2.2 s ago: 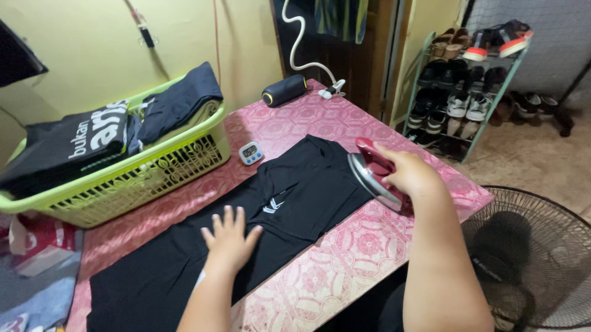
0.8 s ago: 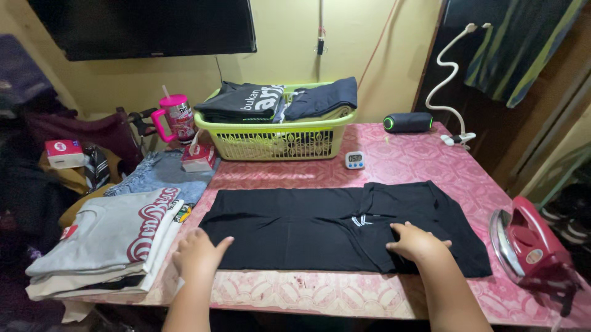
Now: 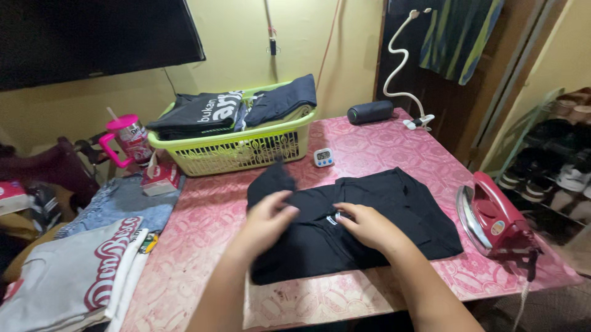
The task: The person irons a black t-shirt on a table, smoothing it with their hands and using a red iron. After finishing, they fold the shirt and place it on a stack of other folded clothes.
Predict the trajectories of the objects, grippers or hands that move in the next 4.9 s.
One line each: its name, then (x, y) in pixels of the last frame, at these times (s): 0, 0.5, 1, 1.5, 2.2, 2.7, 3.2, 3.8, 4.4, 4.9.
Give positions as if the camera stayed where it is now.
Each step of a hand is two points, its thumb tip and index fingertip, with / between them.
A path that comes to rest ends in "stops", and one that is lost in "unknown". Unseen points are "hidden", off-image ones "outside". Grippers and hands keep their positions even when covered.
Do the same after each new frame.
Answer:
red iron: (489, 216) (489, 216) (489, 216) (489, 216) (489, 216) (489, 216) (489, 216) (484, 214) (359, 215) (284, 242)
left hand: (293, 214)/(287, 196) (328, 275)/(329, 250) (318, 247)/(325, 245) (316, 196)/(312, 191) (322, 194)/(324, 185) (325, 202)/(322, 190) (278, 219)/(271, 202) (280, 264)/(262, 236) (245, 258)/(248, 245) (237, 259)/(245, 238)
right hand: (338, 220)/(336, 205) (326, 228)/(327, 204) (321, 222)/(322, 208) (337, 224)/(346, 215) (336, 224)/(339, 220) (322, 229)/(329, 202) (331, 223)/(335, 202) (491, 210)/(516, 218) (386, 222)/(382, 202) (300, 233)/(298, 216)

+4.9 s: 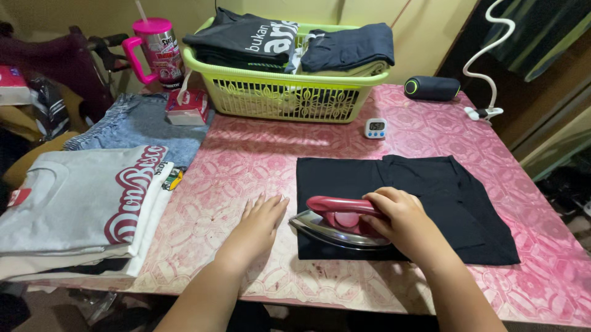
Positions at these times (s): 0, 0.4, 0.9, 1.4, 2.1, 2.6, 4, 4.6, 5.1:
red iron: (345, 223) (386, 226) (327, 250) (385, 232) (348, 236) (328, 233) (376, 205) (366, 194) (356, 190)
left hand: (272, 222)/(284, 202) (272, 229)/(285, 207) (275, 221)/(281, 202) (280, 224)/(285, 209) (275, 221)/(271, 195) (261, 210)/(266, 194) (368, 299)/(358, 262) (366, 298)/(362, 267) (347, 260)/(356, 247)
right hand: (366, 218)/(367, 198) (416, 219)/(408, 201) (359, 242)/(348, 221) (411, 225)/(407, 207) (373, 229)/(368, 204) (349, 227)/(354, 205) (398, 200)/(400, 187) (387, 188)/(389, 174) (378, 187)/(381, 173)

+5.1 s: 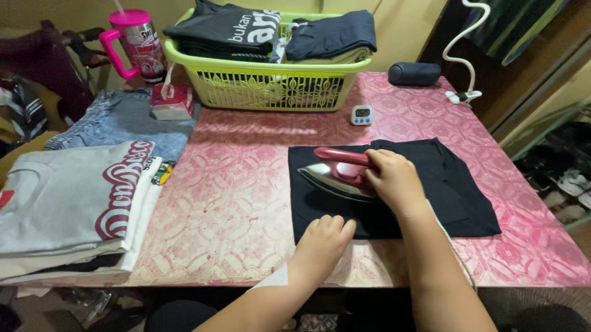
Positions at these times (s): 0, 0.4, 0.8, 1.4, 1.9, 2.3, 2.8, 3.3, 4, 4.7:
red iron: (344, 174) (348, 189) (337, 200) (331, 181) (303, 176) (352, 171) (324, 171) (329, 163) (348, 199) (350, 197)
black t-shirt: (390, 190) (394, 208) (396, 220) stops
left hand: (338, 241)/(346, 228) (333, 256)/(338, 251) (348, 273)/(352, 255) (338, 264)/(340, 235) (328, 259)/(332, 227) (322, 251)/(325, 225) (301, 235)/(278, 195) (302, 236)/(279, 197) (279, 235)/(251, 194) (278, 247)/(253, 193)
right hand: (365, 171)/(367, 156) (366, 193)/(370, 174) (357, 199)/(357, 178) (351, 174)/(350, 158) (322, 172)/(319, 152) (372, 163)/(370, 147) (344, 165)/(341, 146) (346, 162)/(344, 140) (369, 190)/(366, 170) (374, 191)/(369, 175)

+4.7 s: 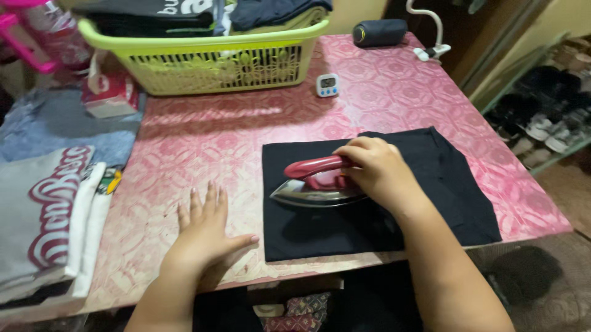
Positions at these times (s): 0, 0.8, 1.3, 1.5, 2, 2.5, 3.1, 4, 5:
red iron: (320, 182) (311, 175) (280, 180) (295, 176) (378, 159) (390, 145) (382, 165) (461, 150) (464, 150)
black t-shirt: (377, 194) (377, 194) (377, 194) (377, 194) (377, 194) (377, 194) (377, 194) (308, 174) (301, 179)
left hand: (254, 242)/(220, 189) (261, 238)/(221, 189) (262, 238)/(222, 190) (260, 240)/(220, 192) (262, 239)/(222, 192) (261, 237)/(231, 188) (344, 189)/(332, 156) (293, 164)/(282, 151) (309, 158)/(308, 157)
right hand: (345, 171)/(338, 155) (337, 168)/(331, 148) (302, 179)/(288, 153) (316, 170)/(304, 148) (401, 152)/(393, 131) (412, 144)/(416, 122) (394, 167)/(400, 154) (461, 148)/(482, 147) (368, 167)/(377, 169)

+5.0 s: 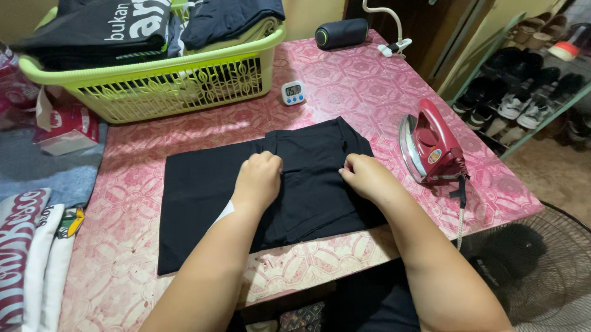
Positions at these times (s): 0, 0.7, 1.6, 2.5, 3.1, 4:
left hand: (278, 171)/(277, 170) (268, 167)/(265, 161) (266, 164)/(261, 162) (269, 160)/(264, 167) (279, 163)/(264, 153) (248, 156)/(248, 135)
right hand: (340, 172)/(350, 172) (333, 159)/(341, 171) (333, 171)/(340, 164) (337, 161)/(343, 164) (346, 161)/(356, 161) (343, 171)/(344, 144)

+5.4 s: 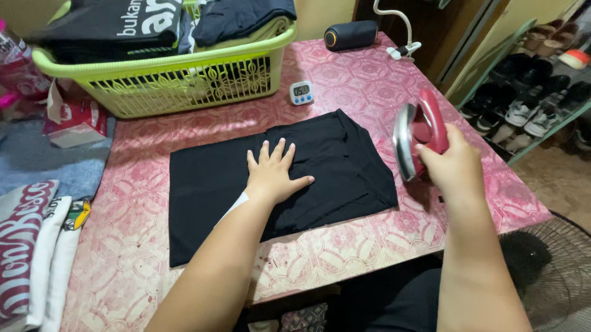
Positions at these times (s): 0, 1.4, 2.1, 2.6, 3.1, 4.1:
red iron: (420, 138) (326, 169) (317, 189) (301, 150) (295, 172) (287, 156)
left hand: (312, 184)/(291, 145) (251, 160)/(237, 130) (261, 162)/(241, 140) (262, 164)/(244, 141) stops
right hand: (417, 149)/(434, 126) (329, 191)/(333, 134) (319, 218)/(316, 150) (302, 169)/(303, 116) (299, 197)/(294, 140) (287, 170)/(281, 120)

